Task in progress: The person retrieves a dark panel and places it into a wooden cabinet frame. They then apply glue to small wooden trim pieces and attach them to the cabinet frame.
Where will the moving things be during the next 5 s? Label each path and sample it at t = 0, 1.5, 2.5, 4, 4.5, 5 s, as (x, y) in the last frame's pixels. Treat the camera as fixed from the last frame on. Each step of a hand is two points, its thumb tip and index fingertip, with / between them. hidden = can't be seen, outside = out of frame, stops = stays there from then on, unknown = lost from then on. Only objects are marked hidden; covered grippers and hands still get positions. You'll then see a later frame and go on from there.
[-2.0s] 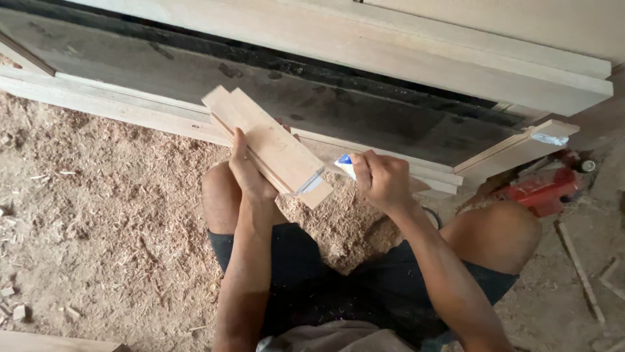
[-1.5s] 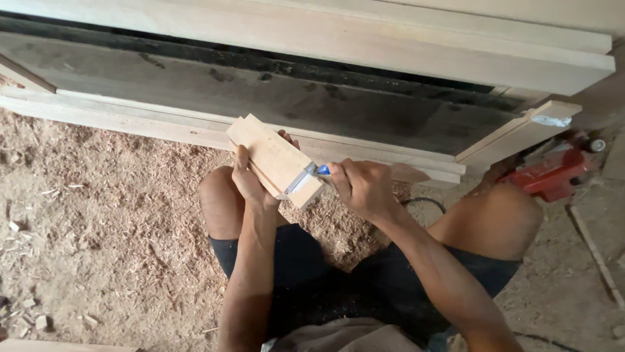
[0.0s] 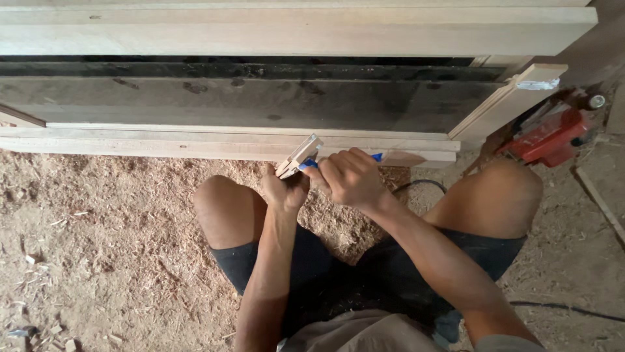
short wooden trim piece: (298, 157) (292, 164) (323, 156) (329, 167) (322, 176) (314, 187)
blue and white glue pouch: (314, 164) (365, 126) (338, 157) (359, 148) (365, 158) (345, 192)
left hand: (269, 158)/(289, 143) (253, 160)/(273, 144) (334, 172)/(323, 141) (328, 183)/(328, 151) (320, 186)/(334, 158) (319, 194)/(339, 171)
right hand: (310, 167)/(329, 174) (374, 116)/(376, 129) (340, 152)/(362, 162) (360, 138)/(373, 151) (364, 147)/(383, 154) (338, 186)/(356, 186)

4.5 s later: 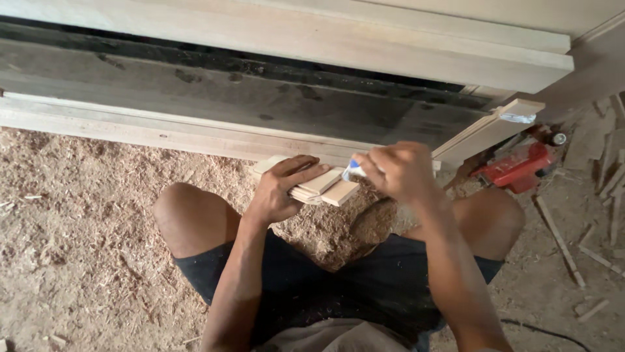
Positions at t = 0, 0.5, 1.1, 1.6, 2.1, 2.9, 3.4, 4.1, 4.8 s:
short wooden trim piece: (311, 183) (298, 191) (307, 190) (299, 184) (202, 170) (293, 152) (515, 148) outside (578, 121)
blue and white glue pouch: (356, 169) (335, 201) (339, 197) (358, 165) (384, 158) (376, 163) (462, 150) (613, 195) (527, 155)
dark glass panel with partial wooden frame: (234, 96) (234, 96) (234, 96) (234, 96) (234, 96) (234, 96) (234, 96) (258, 110) (250, 158)
left hand: (307, 192)/(325, 166) (305, 200)/(329, 179) (299, 197)/(323, 182) (298, 193)/(302, 168) (177, 173)/(193, 131) (277, 159)/(282, 149) (403, 173)/(399, 144) (373, 141)/(372, 120) (346, 177)/(355, 179)
right hand: (357, 158)/(373, 167) (329, 194)/(346, 195) (335, 188)/(348, 190) (362, 152)/(356, 161) (398, 132)/(390, 161) (363, 153)/(363, 152) (451, 146)/(465, 126) outside (558, 145)/(556, 128)

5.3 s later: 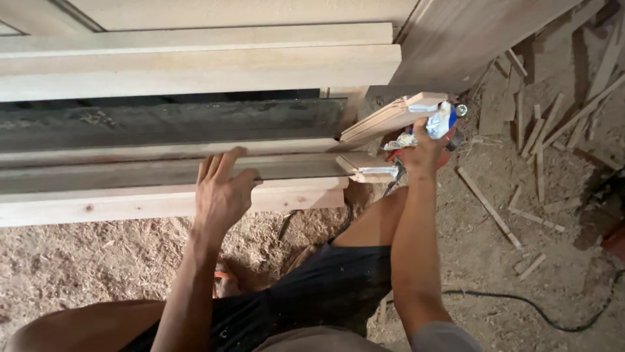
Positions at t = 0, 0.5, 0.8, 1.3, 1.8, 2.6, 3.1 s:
short wooden trim piece: (393, 118) (364, 114) (357, 113) (348, 107) stops
blue and white glue pouch: (432, 126) (411, 112) (409, 109) (422, 118) (398, 126) (444, 132) (400, 141)
dark glass panel with partial wooden frame: (146, 176) (144, 167) (145, 169) (143, 171) (154, 171) (140, 136) (137, 147)
left hand: (254, 176)/(253, 180) (262, 171)/(259, 166) (265, 167)/(259, 161) (264, 169)/(258, 166) (254, 175)/(259, 180) (240, 137)/(239, 129) (255, 204)/(234, 180)
right hand: (419, 118)/(438, 104) (389, 113)/(396, 103) (383, 110)/(392, 101) (403, 112)/(402, 109) (380, 124)/(379, 124) (444, 109)/(440, 109) (385, 122)/(406, 113)

